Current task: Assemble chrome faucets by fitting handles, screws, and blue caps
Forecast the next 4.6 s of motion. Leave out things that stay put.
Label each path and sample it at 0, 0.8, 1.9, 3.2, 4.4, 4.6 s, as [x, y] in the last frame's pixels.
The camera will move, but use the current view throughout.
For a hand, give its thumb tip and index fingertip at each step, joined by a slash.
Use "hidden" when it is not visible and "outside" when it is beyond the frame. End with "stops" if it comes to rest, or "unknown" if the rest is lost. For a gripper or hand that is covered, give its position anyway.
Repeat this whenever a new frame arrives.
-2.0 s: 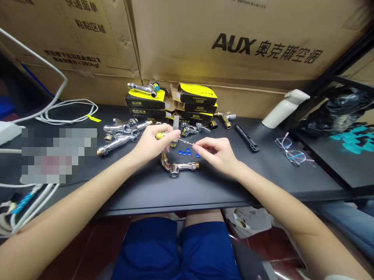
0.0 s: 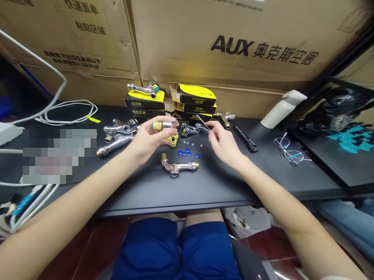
small screwdriver: [207, 127] [204, 138] stops
chrome faucet body with brass nozzle: [177, 166] [177, 166] [173, 167] [179, 154] [179, 157] [180, 154]
left hand: [177, 132]/[175, 122] [179, 134]/[171, 134] [179, 130]/[175, 129] [163, 111]/[166, 116] [169, 114]/[170, 114] [168, 114]/[168, 113]
right hand: [211, 133]/[204, 128] [209, 145]/[205, 143] [182, 171]/[174, 167] [191, 161]/[183, 154] [190, 161]/[182, 156] [191, 157]/[186, 149]

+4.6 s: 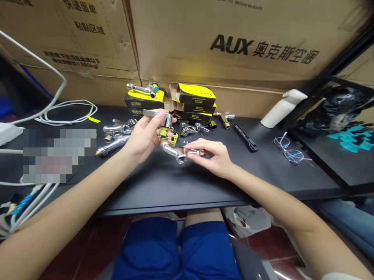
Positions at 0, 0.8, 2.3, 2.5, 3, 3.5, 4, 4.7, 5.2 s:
chrome lever handle with valve cartridge: [164, 119] [175, 135] [182, 139] [183, 137] [178, 143] [184, 143] [176, 150] [181, 139] [178, 147]
chrome faucet body with brass nozzle: [179, 153] [179, 161] [179, 158] [179, 155] [175, 162] [178, 156] [169, 167] [178, 155] [177, 161]
left hand: [167, 113]/[167, 113] [186, 137]/[178, 132] [183, 141]/[183, 120] [184, 139]/[186, 125] [187, 155]/[182, 141] [183, 150]/[188, 140] [189, 168]/[178, 155] [182, 128]/[178, 133] [182, 131]/[191, 129]
right hand: [190, 156]/[185, 149] [188, 158]/[180, 160] [189, 154]/[183, 159] [189, 152]/[184, 157] [185, 158]/[179, 160] [187, 153]/[179, 154] [185, 159]/[180, 163] [188, 151]/[182, 155] [186, 156]/[181, 159]

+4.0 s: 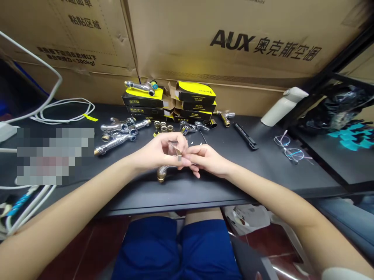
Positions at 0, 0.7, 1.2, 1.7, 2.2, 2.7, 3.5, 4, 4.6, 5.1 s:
chrome lever handle with valve cartridge: [176, 149] [180, 138] [178, 146] [177, 144] [177, 152] [179, 143] [180, 139] [180, 143] [178, 143] [181, 151]
chrome faucet body with brass nozzle: [169, 166] [178, 155] [177, 160] [176, 160] [175, 162] [177, 155] [179, 155] [179, 157] [181, 159] [175, 168]
left hand: [189, 167]/[177, 154] [181, 127]/[178, 131] [181, 130]/[190, 127] [191, 148]/[197, 138] [179, 156]/[181, 159] [176, 144]/[186, 134] [178, 122]/[181, 133] [181, 127]/[177, 131] [187, 152]/[193, 132] [172, 163]/[200, 146]
right hand: [184, 158]/[180, 162] [188, 151]/[182, 154] [185, 156]/[181, 158] [184, 157]/[180, 161] [185, 157]/[182, 161] [187, 150]/[182, 152] [190, 147]/[186, 154] [189, 152]/[185, 156] [187, 154]/[185, 160] [184, 162]/[180, 167]

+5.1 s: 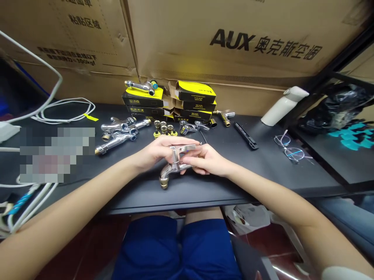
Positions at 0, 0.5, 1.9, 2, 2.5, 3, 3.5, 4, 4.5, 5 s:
chrome lever handle with valve cartridge: [180, 150] [181, 145] [194, 125] [194, 125] [188, 134] [182, 151] [181, 153] [181, 153] [183, 138] [185, 134]
chrome faucet body with brass nozzle: [175, 167] [177, 164] [190, 140] [190, 140] [185, 148] [180, 168] [182, 170] [184, 171] [184, 157] [188, 152]
left hand: [171, 162]/[199, 145] [187, 158]/[198, 141] [190, 144]/[189, 136] [190, 144]/[190, 138] [190, 145]/[189, 134] [188, 167]/[192, 152] [184, 170]/[191, 155] [184, 171]/[191, 155] [188, 145]/[189, 142] [188, 139]/[188, 141]
right hand: [184, 161]/[179, 166] [187, 154]/[181, 160] [198, 134]/[194, 141] [198, 134]/[194, 141] [194, 140]/[192, 147] [188, 157]/[182, 160] [188, 158]/[187, 168] [188, 157]/[186, 166] [191, 142]/[189, 153] [197, 135]/[196, 148]

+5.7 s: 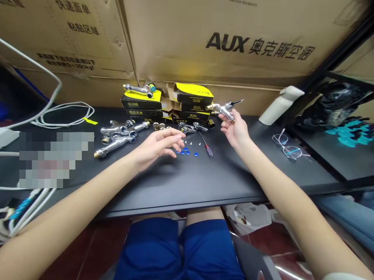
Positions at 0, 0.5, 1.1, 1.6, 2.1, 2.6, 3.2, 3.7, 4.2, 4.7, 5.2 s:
chrome lever handle with valve cartridge: [231, 105] [241, 108] [229, 109] [228, 110] [223, 115] stops
chrome faucet body with brass nozzle: [224, 112] [234, 111] [224, 117] [220, 116] [217, 119] stops
long chrome faucet body: [116, 144] [116, 144] [116, 144] [116, 144] [114, 146] [113, 148] [132, 149] [146, 150] [154, 158] [180, 149] [199, 131]
left hand: [183, 137]/[185, 139] [184, 137]/[185, 139] [185, 141]/[182, 144] [186, 151]/[181, 153] [139, 143]/[131, 133] [154, 147]/[150, 140] [162, 146]/[159, 141] [147, 153]/[151, 150] [166, 151]/[161, 156] [185, 145]/[185, 140] [158, 127]/[158, 127]
right hand: [232, 109]/[227, 112] [246, 110]/[239, 113] [229, 114]/[227, 116] [223, 118]/[225, 119] [219, 126]/[223, 126] [224, 121]/[226, 124] [227, 117]/[226, 121] [226, 116]/[226, 121] [222, 116]/[222, 121] [186, 158]/[189, 144] [199, 134]/[201, 127]

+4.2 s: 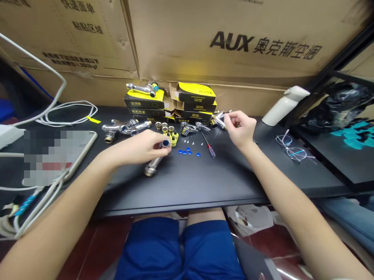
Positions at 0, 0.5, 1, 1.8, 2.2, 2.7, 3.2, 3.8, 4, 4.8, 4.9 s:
long chrome faucet body: [156, 158] [183, 149] [203, 131] [206, 131] [204, 130] [203, 130] [202, 129] [202, 130] [200, 133] stops
brass nozzle fitting: [158, 125] [158, 125] [158, 125] [158, 125] [158, 125] [158, 125] [158, 125] [158, 125] [158, 125] [177, 135] [177, 135]
left hand: [169, 151]/[163, 155] [188, 145]/[188, 140] [161, 127]/[160, 126] [159, 142]/[158, 137] [155, 142]/[156, 136] [159, 138]/[160, 133] [153, 140]/[161, 132] [157, 130]/[161, 127] [158, 130]/[159, 129] [190, 145]/[178, 134] [190, 144]/[179, 134]
right hand: [225, 116]/[225, 121] [189, 158]/[192, 144] [202, 135]/[204, 127] [202, 133]/[204, 128] [202, 133]/[204, 128] [203, 132]/[205, 128] [204, 130]/[206, 126] [202, 131]/[205, 126] [201, 133]/[203, 128] [199, 139]/[198, 127] [199, 140]/[197, 127]

